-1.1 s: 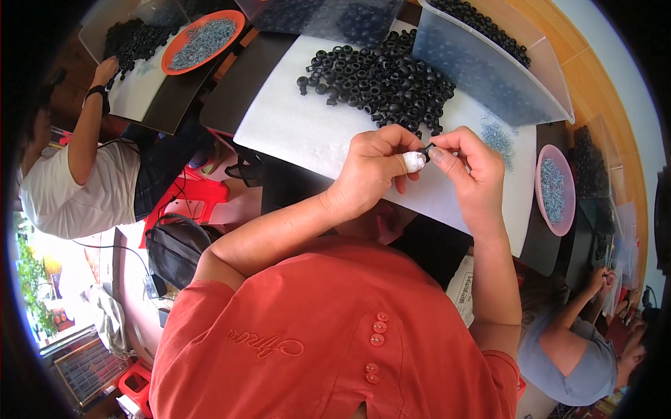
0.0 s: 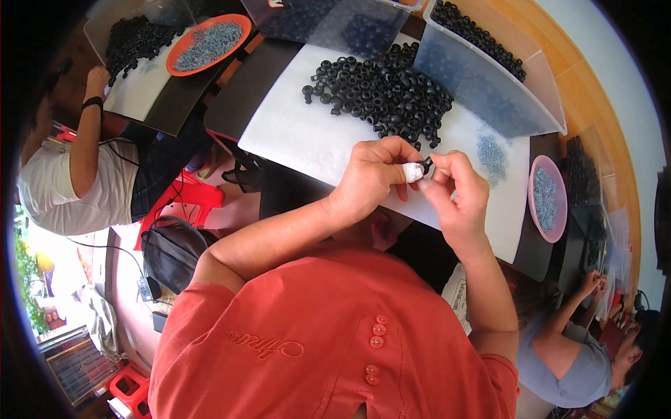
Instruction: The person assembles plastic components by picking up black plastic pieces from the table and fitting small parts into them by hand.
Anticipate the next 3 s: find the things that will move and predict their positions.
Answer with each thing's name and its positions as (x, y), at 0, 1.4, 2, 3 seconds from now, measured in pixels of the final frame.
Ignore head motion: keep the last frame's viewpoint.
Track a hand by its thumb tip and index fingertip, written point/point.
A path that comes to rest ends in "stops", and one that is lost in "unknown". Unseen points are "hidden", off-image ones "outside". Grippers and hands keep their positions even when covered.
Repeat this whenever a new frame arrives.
left hand: (419, 168)/(418, 165) (415, 157)/(420, 166) (410, 155)/(416, 165) (398, 186)/(422, 174)
right hand: (426, 181)/(436, 170) (417, 161)/(433, 163) (409, 159)/(425, 167) (410, 187)/(422, 181)

